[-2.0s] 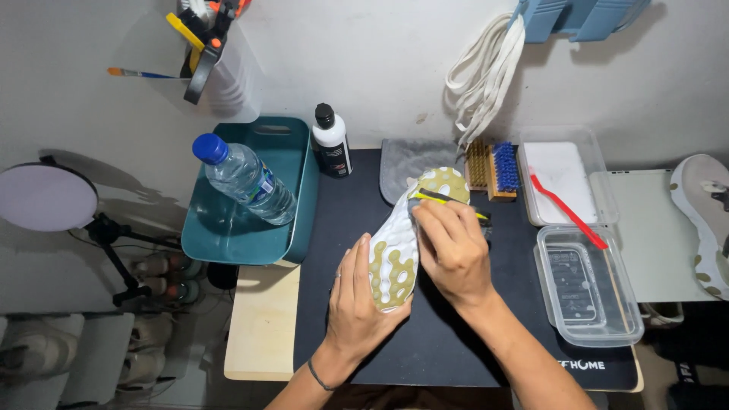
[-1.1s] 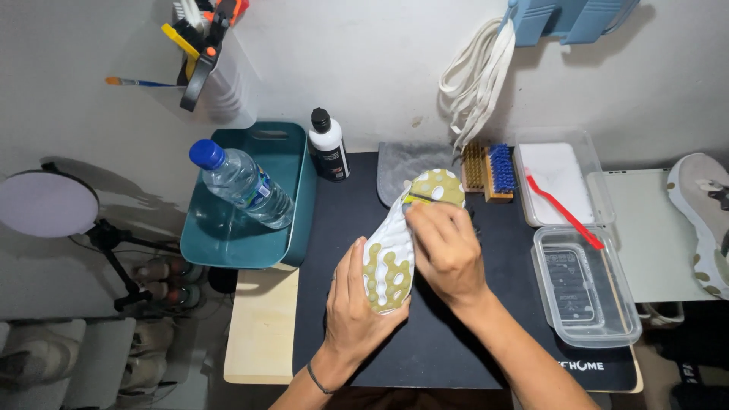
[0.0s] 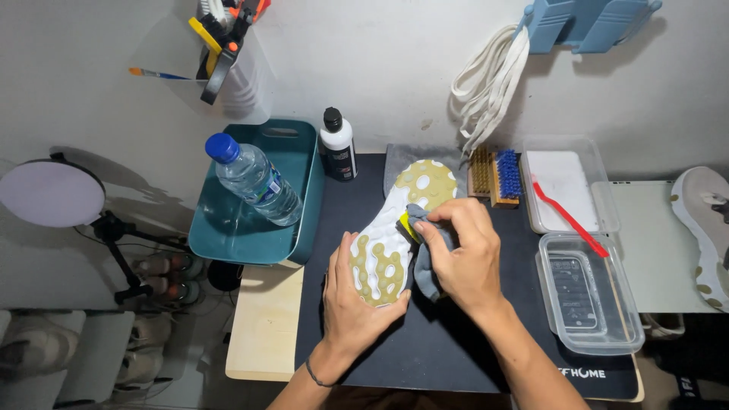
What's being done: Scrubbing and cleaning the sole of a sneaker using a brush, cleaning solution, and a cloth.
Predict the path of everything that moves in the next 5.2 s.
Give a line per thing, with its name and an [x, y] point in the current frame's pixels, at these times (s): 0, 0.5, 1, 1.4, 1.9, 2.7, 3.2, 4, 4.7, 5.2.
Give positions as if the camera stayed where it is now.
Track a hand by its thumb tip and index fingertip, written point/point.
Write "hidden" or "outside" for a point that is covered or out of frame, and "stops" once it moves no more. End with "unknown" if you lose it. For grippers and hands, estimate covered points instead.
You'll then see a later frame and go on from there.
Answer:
gray and yellow microfiber cloth: [431, 247] [433, 231] [407, 249] [422, 255] [433, 231] [446, 250] [420, 234] [439, 248] [429, 245] [438, 240]
right hand: [422, 221]/[433, 222] [424, 226]/[432, 211] [399, 251]/[398, 235] [392, 261]/[389, 248] [425, 225]/[422, 221] [385, 265]/[379, 257] [424, 232]/[410, 232] [416, 261]/[414, 250] [399, 259]/[387, 247] [393, 249]/[382, 234]

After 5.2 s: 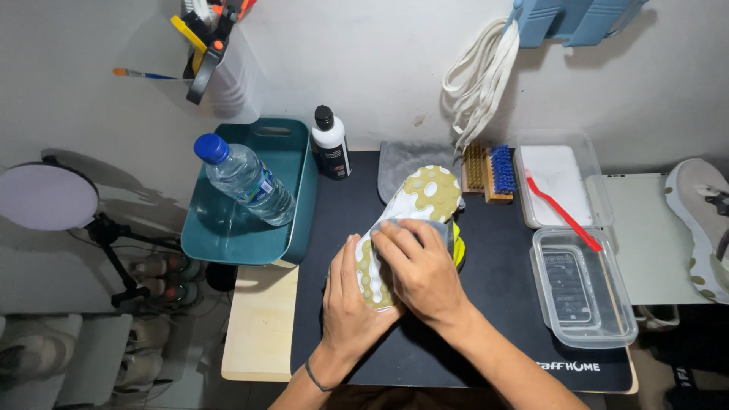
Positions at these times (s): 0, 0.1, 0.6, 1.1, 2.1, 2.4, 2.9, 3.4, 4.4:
sneaker with white and olive sole: [404, 232] [403, 231] [402, 232] [399, 229] [401, 224] [389, 222] [401, 227] [395, 236] [413, 226]
gray and yellow microfiber cloth: [433, 238] [430, 242] [438, 247] [447, 196] [431, 244] [465, 252] [426, 227] [435, 227] [410, 291]
left hand: [409, 283]/[353, 241] [408, 284]/[349, 240] [402, 286]/[348, 237] [412, 291]/[350, 232] [405, 275]/[351, 218] [397, 280]/[336, 218] [411, 274]/[365, 234] [403, 292]/[352, 248] [384, 280]/[376, 245]
right hand: [387, 247]/[376, 233] [392, 264]/[380, 252] [413, 262]/[403, 247] [434, 195]/[436, 184] [400, 260]/[394, 250] [487, 211]/[479, 203] [421, 225]/[414, 215] [406, 244]/[396, 240] [424, 255]/[410, 253]

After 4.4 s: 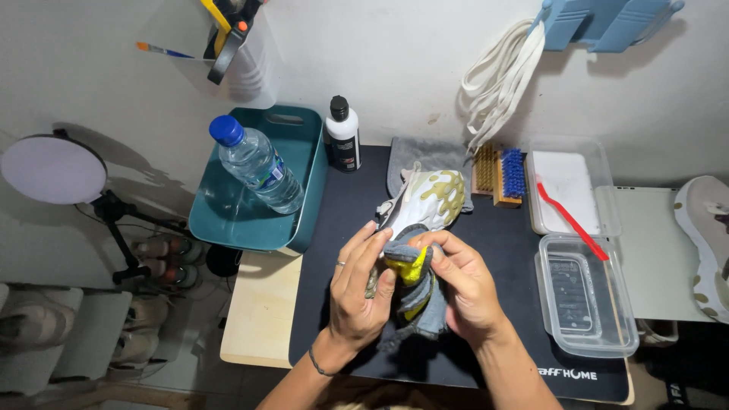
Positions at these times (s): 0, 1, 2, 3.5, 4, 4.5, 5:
gray and yellow microfiber cloth: [415, 286] [477, 261] [468, 272] [487, 261] [493, 261] [411, 203] [392, 243]
left hand: [390, 273]/[384, 237] [437, 259]/[436, 249] [421, 240]/[404, 251] [412, 269]/[437, 241] [382, 242]/[375, 221] [419, 278]/[366, 210] [414, 282]/[367, 214]
right hand: [431, 251]/[417, 248] [451, 269]/[464, 216] [486, 227]/[463, 226] [482, 249]/[486, 222] [480, 244]/[493, 230] [407, 212]/[407, 190] [397, 246]/[389, 241]

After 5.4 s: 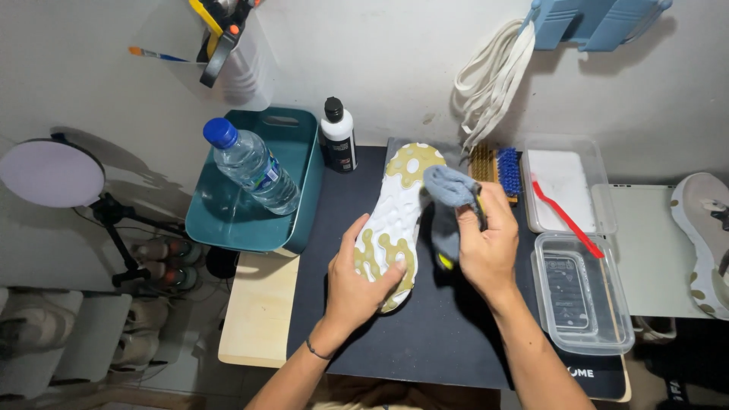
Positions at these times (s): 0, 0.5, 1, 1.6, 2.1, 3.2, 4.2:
sneaker with white and olive sole: [396, 224] [398, 229] [386, 225] [375, 222] [403, 263] [388, 261] [405, 248]
gray and yellow microfiber cloth: [451, 213] [400, 250] [466, 238] [433, 178] stops
left hand: [404, 268]/[365, 217] [366, 247]/[369, 220] [348, 248]/[351, 221] [319, 252]/[335, 221] [295, 248]/[331, 220] [391, 202]/[405, 174] [401, 279]/[422, 225]
right hand: [462, 199]/[453, 197] [413, 253]/[399, 250] [486, 213]/[490, 199] [441, 198]/[439, 153] [441, 278]/[452, 232] [423, 270]/[439, 253] [473, 262]/[483, 249]

